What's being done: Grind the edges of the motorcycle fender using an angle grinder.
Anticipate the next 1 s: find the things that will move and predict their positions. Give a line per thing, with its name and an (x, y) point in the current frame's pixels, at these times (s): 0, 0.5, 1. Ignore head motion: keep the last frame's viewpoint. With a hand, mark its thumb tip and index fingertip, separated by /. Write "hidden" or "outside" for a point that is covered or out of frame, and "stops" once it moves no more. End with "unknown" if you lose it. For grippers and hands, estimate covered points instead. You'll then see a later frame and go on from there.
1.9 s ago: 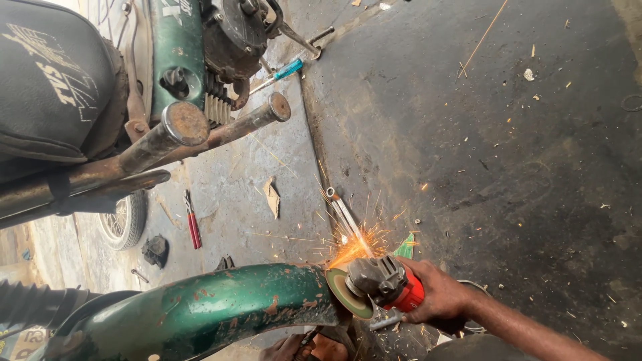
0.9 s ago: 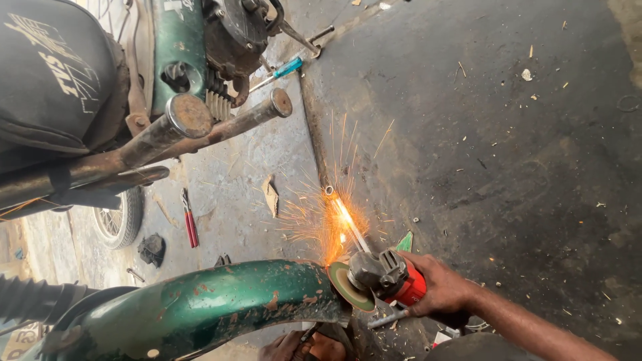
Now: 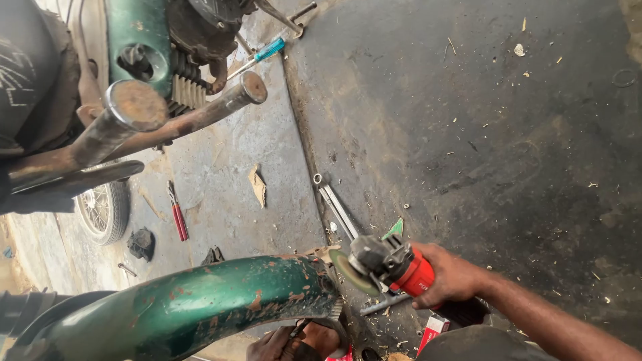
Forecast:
red and black angle grinder: (411, 273) (400, 275) (395, 279)
right hand: (415, 307)/(387, 259) (414, 307)/(375, 252) (399, 313)/(371, 250)

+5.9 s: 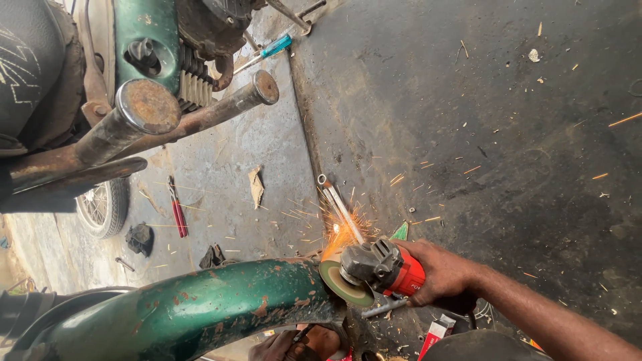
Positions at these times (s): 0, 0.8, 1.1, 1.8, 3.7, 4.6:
red and black angle grinder: (402, 272) (429, 249) (451, 222) (503, 204) outside outside
right hand: (415, 308)/(376, 253) (425, 281)/(409, 235) (443, 254)/(428, 226) (485, 239)/(471, 210) outside outside

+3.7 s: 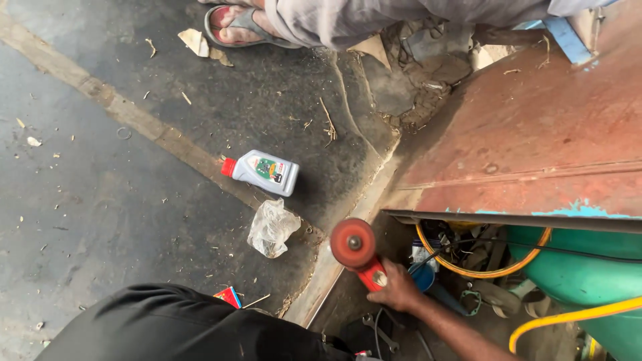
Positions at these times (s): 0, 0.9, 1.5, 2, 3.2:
red and black angle grinder: (369, 270) (385, 269) hidden hidden hidden
left hand: (61, 316)/(71, 291) (219, 317)/(218, 311) (136, 317)/(143, 308) (79, 248)/outside unknown
right hand: (370, 296)/(378, 259) (375, 325)/(379, 304) (260, 178)/(262, 170) outside (58, 163)/(14, 145)

